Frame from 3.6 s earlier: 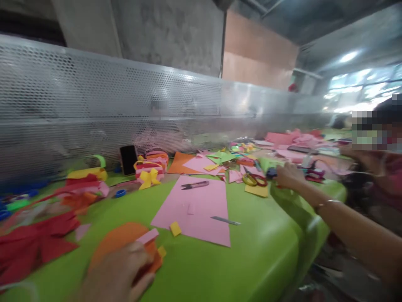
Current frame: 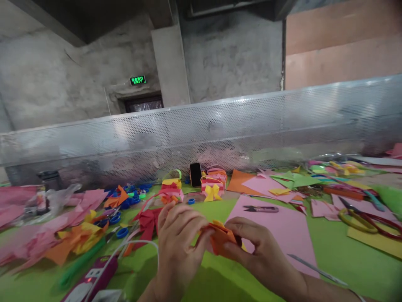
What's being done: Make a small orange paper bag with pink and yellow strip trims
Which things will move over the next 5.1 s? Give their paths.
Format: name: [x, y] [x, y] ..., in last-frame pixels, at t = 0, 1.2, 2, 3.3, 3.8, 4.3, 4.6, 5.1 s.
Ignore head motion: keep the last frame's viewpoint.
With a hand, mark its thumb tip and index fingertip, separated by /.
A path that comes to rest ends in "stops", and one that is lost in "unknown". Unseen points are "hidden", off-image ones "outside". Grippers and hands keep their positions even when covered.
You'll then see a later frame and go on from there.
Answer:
orange paper bag with pink and yellow strips: [217, 237] [219, 246] [219, 241] [219, 245] [228, 245] [229, 242] [231, 238] [205, 228]
left hand: [208, 224]/[209, 227] [221, 233]/[223, 243] [226, 236]/[231, 245] [218, 230]/[224, 236] [220, 240]/[227, 255] [218, 235]/[221, 252] [224, 236]/[226, 254] [225, 240]/[228, 246]
right hand: [222, 241]/[218, 243] [236, 246]/[234, 248] [241, 248]/[239, 258] [244, 244]/[236, 242] [241, 247]/[237, 245] [234, 233]/[238, 241] [239, 250]/[239, 242] [238, 244]/[239, 245]

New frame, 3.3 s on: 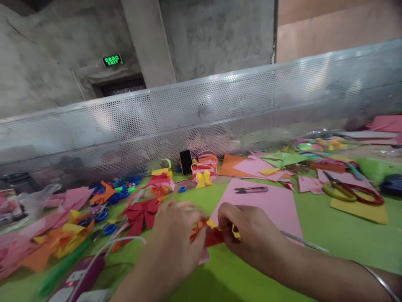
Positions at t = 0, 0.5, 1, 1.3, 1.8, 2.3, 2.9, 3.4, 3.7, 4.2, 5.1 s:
orange paper bag with pink and yellow strips: [206, 234] [216, 233] [217, 230] [219, 225] [192, 218] [201, 184] [200, 182] [199, 183] [200, 184] [197, 184] [199, 188]
left hand: [204, 221]/[211, 225] [207, 229]/[214, 243] [206, 223]/[209, 240] [212, 224]/[214, 241] [213, 227]/[217, 233] [225, 214]/[222, 200] [211, 199]/[205, 191] [202, 198]/[202, 195] [204, 200]/[204, 196] [211, 207]/[208, 196] [215, 209]/[210, 198]
right hand: [232, 229]/[224, 229] [229, 232]/[225, 231] [222, 220]/[226, 227] [227, 236]/[227, 228] [227, 229]/[228, 229] [228, 212]/[228, 214] [224, 205]/[224, 207] [221, 196]/[220, 203] [218, 199]/[222, 207] [226, 204]/[229, 207] [222, 205]/[227, 218]

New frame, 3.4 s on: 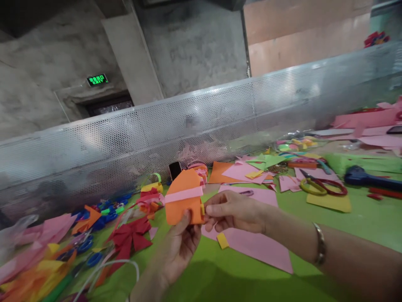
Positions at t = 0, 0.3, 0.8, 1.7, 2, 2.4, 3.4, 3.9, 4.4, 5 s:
orange paper bag with pink and yellow strips: [185, 199] [187, 199] [184, 199] [186, 203] [191, 198] [195, 194] [198, 195] [197, 196] [156, 217] [153, 219]
left hand: [190, 212]/[190, 210] [193, 214]/[192, 211] [200, 221]/[196, 211] [204, 223]/[198, 211] [191, 214]/[189, 208] [192, 214]/[190, 209] [193, 210]/[195, 209] [190, 212]/[189, 211] [175, 213]/[173, 212] [182, 220]/[172, 227]
right hand: [204, 210]/[205, 217] [202, 212]/[207, 220] [213, 216]/[215, 220] [210, 218]/[215, 230] [211, 210]/[216, 218] [207, 204]/[213, 210] [206, 208]/[219, 211] [207, 212]/[215, 218] [208, 221]/[216, 226] [208, 242]/[219, 257]

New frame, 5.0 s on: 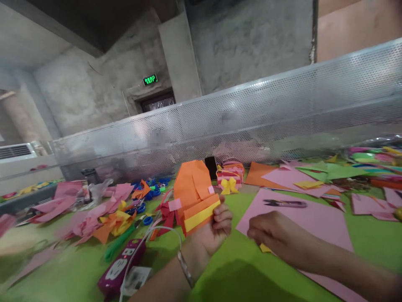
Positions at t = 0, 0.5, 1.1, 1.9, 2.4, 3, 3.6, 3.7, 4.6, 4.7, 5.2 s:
orange paper bag with pink and yellow strips: [197, 198] [210, 202] [239, 192] [244, 218] [230, 200] [239, 192] [240, 199] [240, 199] [242, 195] stops
left hand: [222, 206]/[214, 209] [238, 217]/[231, 216] [211, 182]/[219, 186] [231, 212]/[234, 199] [222, 200]/[219, 190] [233, 199]/[233, 196] [232, 197]/[234, 197] [230, 196]/[232, 198] [235, 199]/[230, 202] [236, 202]/[230, 202] [230, 201]/[230, 201]
right hand: [250, 233]/[261, 250] [244, 218]/[237, 194] [252, 197]/[250, 199] [268, 209]/[238, 203] [260, 200]/[258, 198] [253, 199]/[259, 196] [253, 204]/[256, 206] [253, 203]/[258, 207] [252, 199]/[267, 211] [252, 199]/[268, 211] [252, 203]/[272, 213]

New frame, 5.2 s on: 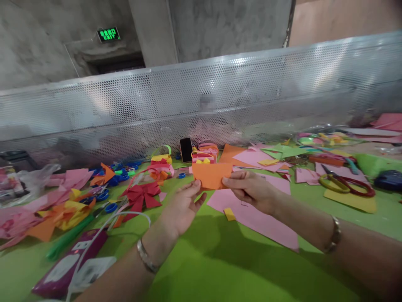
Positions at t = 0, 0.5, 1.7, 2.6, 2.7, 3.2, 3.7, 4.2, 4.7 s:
orange paper bag with pink and yellow strips: [212, 176] [212, 175] [215, 180] [209, 181] [211, 181] [211, 191] [208, 187] [209, 185] [218, 199]
left hand: [201, 182]/[201, 182] [205, 185]/[203, 174] [210, 189]/[202, 178] [203, 189]/[201, 175] [205, 190]/[203, 176] [213, 202]/[209, 174] [205, 182]/[202, 176] [204, 180]/[200, 178] [217, 191]/[215, 184]
right hand: [221, 182]/[238, 190] [223, 176]/[226, 184] [227, 173]/[232, 177] [225, 177]/[237, 179] [224, 177]/[231, 173] [218, 190]/[222, 185] [217, 179]/[216, 188] [218, 180]/[217, 184] [229, 176]/[226, 181]

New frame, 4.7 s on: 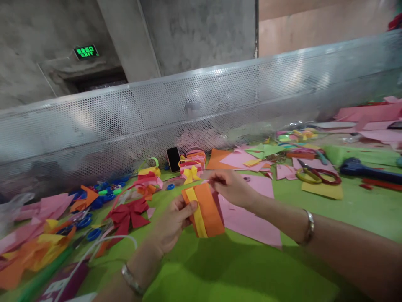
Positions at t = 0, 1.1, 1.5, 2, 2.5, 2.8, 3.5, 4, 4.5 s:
orange paper bag with pink and yellow strips: [204, 210] [194, 205] [202, 208] [205, 216] [217, 227] [203, 214] [194, 199] [199, 198] [202, 199]
left hand: [201, 203]/[201, 194] [190, 197]/[195, 197] [198, 201]/[197, 195] [205, 208]/[203, 200] [205, 212]/[201, 203] [194, 203]/[190, 199] [190, 197]/[186, 197] [195, 202]/[195, 200] [195, 204]/[198, 203]
right hand: [214, 185]/[210, 190] [206, 194]/[199, 181] [204, 184]/[204, 190] [205, 183]/[206, 190] [207, 204]/[221, 209] [204, 207]/[218, 211] [200, 208]/[206, 208] [202, 200]/[209, 204] [208, 191]/[205, 187]

